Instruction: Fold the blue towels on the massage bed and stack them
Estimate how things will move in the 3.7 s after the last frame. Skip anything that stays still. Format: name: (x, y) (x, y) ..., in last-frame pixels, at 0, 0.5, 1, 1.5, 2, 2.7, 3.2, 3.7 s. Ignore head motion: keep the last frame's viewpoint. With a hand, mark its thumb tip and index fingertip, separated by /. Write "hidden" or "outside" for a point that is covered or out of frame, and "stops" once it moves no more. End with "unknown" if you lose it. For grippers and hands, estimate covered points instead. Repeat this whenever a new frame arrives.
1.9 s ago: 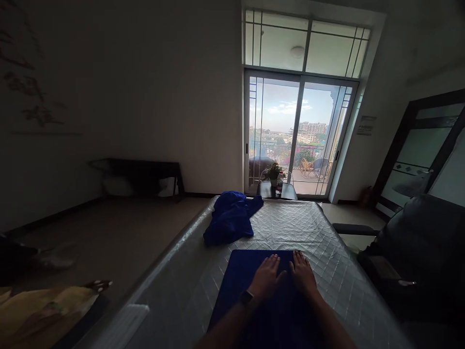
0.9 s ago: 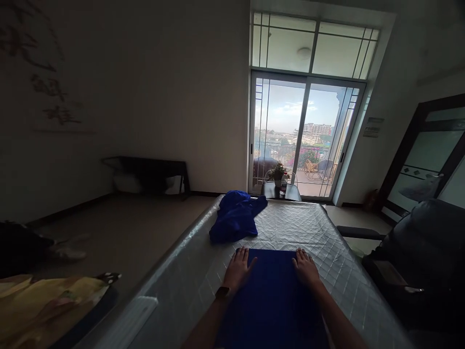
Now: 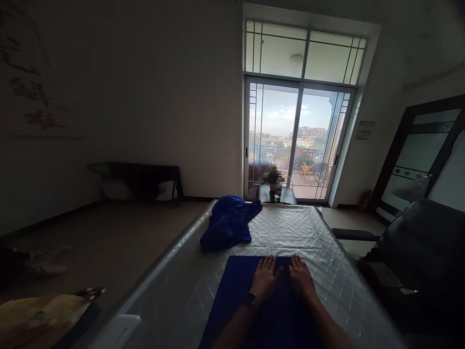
left hand: (280, 269)/(277, 258) (249, 266)/(241, 256) (257, 265)/(249, 256) (273, 274)/(269, 262) (244, 270)/(236, 259) (278, 286)/(273, 271) (241, 282)/(233, 268) (301, 332)/(299, 304)
right hand: (290, 268)/(291, 257) (290, 268)/(292, 256) (289, 274)/(292, 261) (289, 274)/(292, 261) (291, 278)/(293, 264) (292, 288)/(294, 272) (293, 291)/(295, 276) (294, 336)/(297, 313)

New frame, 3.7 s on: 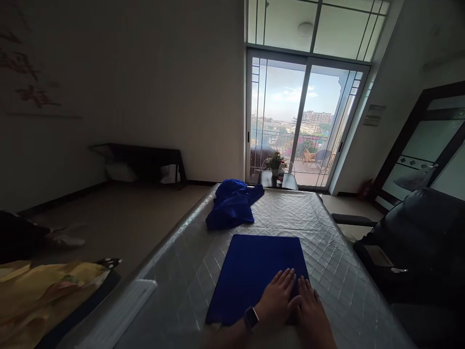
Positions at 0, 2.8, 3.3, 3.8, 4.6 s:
blue towel folded into a square: (263, 272) hidden (295, 259) (291, 201) (289, 215)

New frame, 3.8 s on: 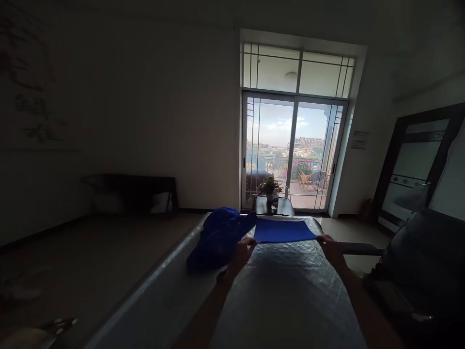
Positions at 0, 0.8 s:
blue towel folded into a square: (284, 231) (284, 247)
left hand: (255, 243)/(257, 245) (234, 253)/(236, 251)
right hand: (319, 240)/(315, 241) (318, 269)/(313, 268)

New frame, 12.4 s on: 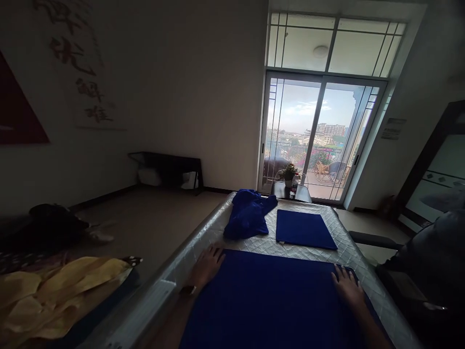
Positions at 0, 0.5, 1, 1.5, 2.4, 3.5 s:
left hand: (225, 256)/(225, 247) (280, 273)/(286, 262) (231, 261)/(235, 253) (222, 259)/(221, 249) (224, 258)/(221, 248) (266, 271)/(267, 260)
right hand: (325, 278)/(328, 269) (279, 273)/(280, 259) (326, 278)/(325, 267) (344, 280)/(348, 270) (277, 274)/(280, 261) (313, 274)/(315, 264)

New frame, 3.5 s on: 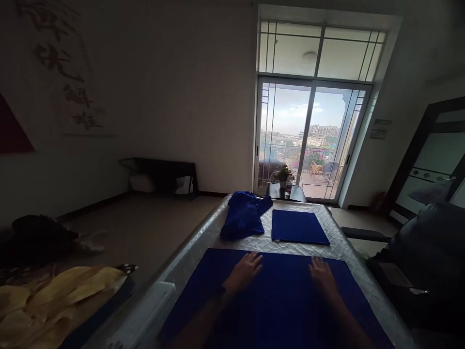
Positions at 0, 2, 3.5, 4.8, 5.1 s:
left hand: (262, 266)/(263, 257) (187, 326)/(197, 310) (201, 319)/(208, 303) (220, 294)/(223, 278) (268, 269)/(271, 270)
right hand: (306, 267)/(308, 258) (362, 330)/(353, 316) (355, 345)/(347, 326) (339, 309)/(336, 295) (284, 275)/(281, 264)

